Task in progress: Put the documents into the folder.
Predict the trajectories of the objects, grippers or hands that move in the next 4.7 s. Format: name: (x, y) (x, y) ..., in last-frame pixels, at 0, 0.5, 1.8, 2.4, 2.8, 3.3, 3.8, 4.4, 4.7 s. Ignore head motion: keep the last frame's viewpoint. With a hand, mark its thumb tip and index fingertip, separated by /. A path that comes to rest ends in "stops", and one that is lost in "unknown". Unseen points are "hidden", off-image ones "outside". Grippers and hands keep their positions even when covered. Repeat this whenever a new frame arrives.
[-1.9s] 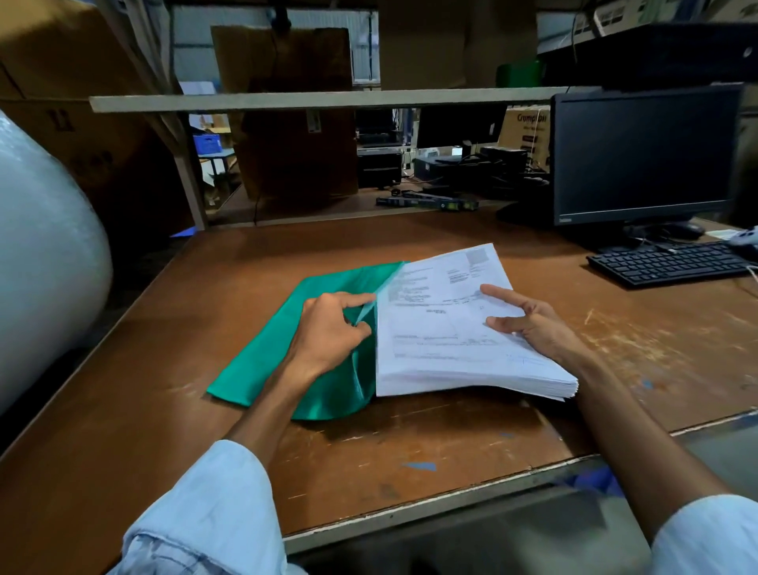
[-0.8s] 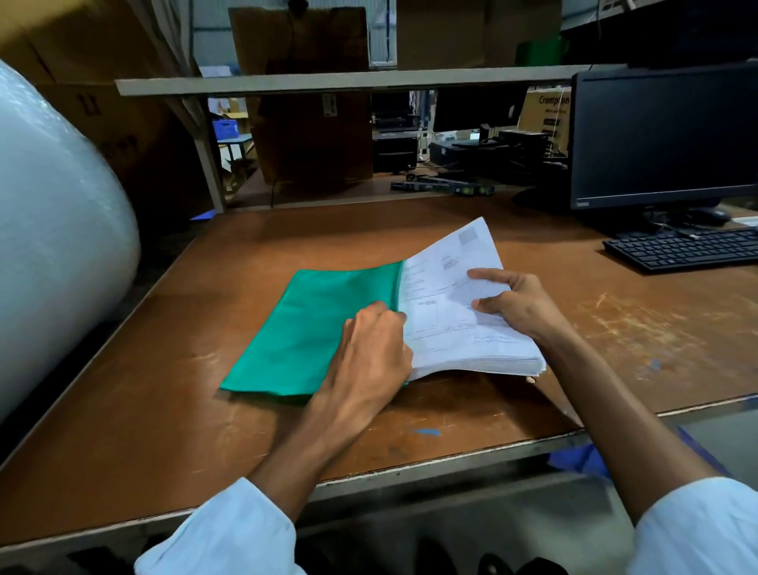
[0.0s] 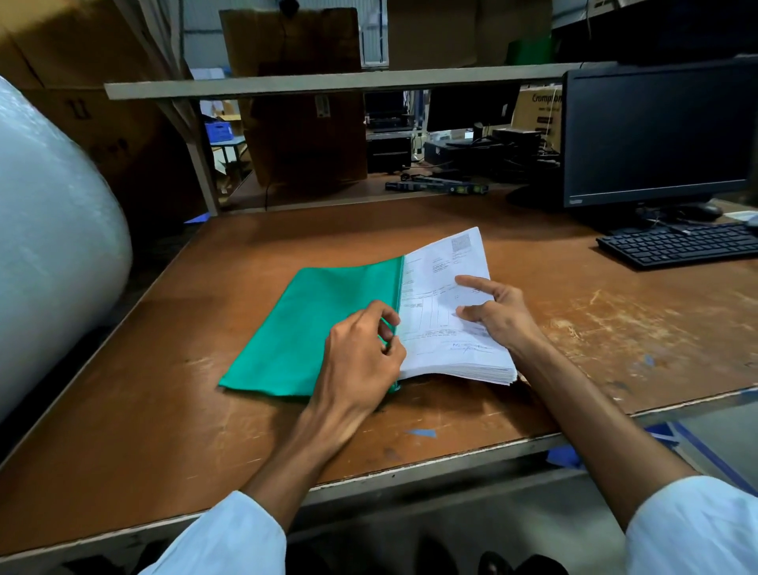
green zip folder: (327, 325) (320, 324) (338, 330) (344, 341) (348, 333) (348, 332) (357, 326) stops
stack of white documents: (441, 312) (436, 312) (426, 311) (420, 318) (426, 330) (422, 333) (418, 336) (423, 336) (425, 308)
left hand: (396, 340)/(399, 326) (391, 342)/(388, 330) (419, 348)/(411, 334) (373, 265)/(373, 271) (396, 258)/(398, 261) (403, 266)/(403, 271) (410, 275)/(412, 274) (416, 312)/(413, 302) (425, 312)/(417, 306)
right hand: (455, 313)/(453, 279) (454, 311)/(452, 279) (447, 306)/(445, 275) (437, 317)/(427, 285) (415, 317)/(407, 290) (414, 318)/(403, 299) (417, 327)/(395, 319) (423, 331)/(416, 321) (428, 331)/(419, 324)

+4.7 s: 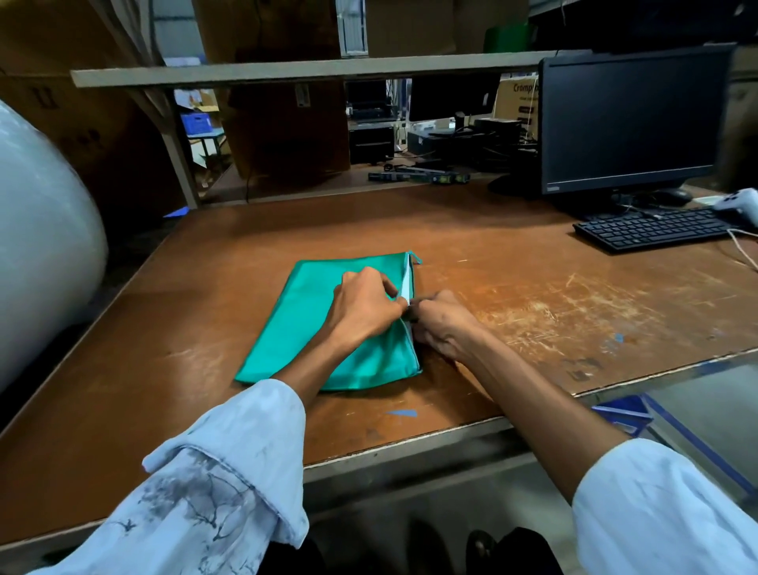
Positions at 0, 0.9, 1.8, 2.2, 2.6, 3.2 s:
green zip folder: (340, 319) (342, 314) (347, 284) (350, 304) stops
left hand: (405, 298)/(398, 293) (404, 323)/(406, 306) (399, 281)/(387, 258) (386, 247)/(377, 233) (388, 253)/(381, 239) (383, 253)/(381, 241)
right hand: (409, 318)/(400, 311) (421, 336)/(415, 318) (403, 255)/(400, 249) (387, 239)/(386, 238) (394, 237)/(397, 242) (395, 245)/(398, 248)

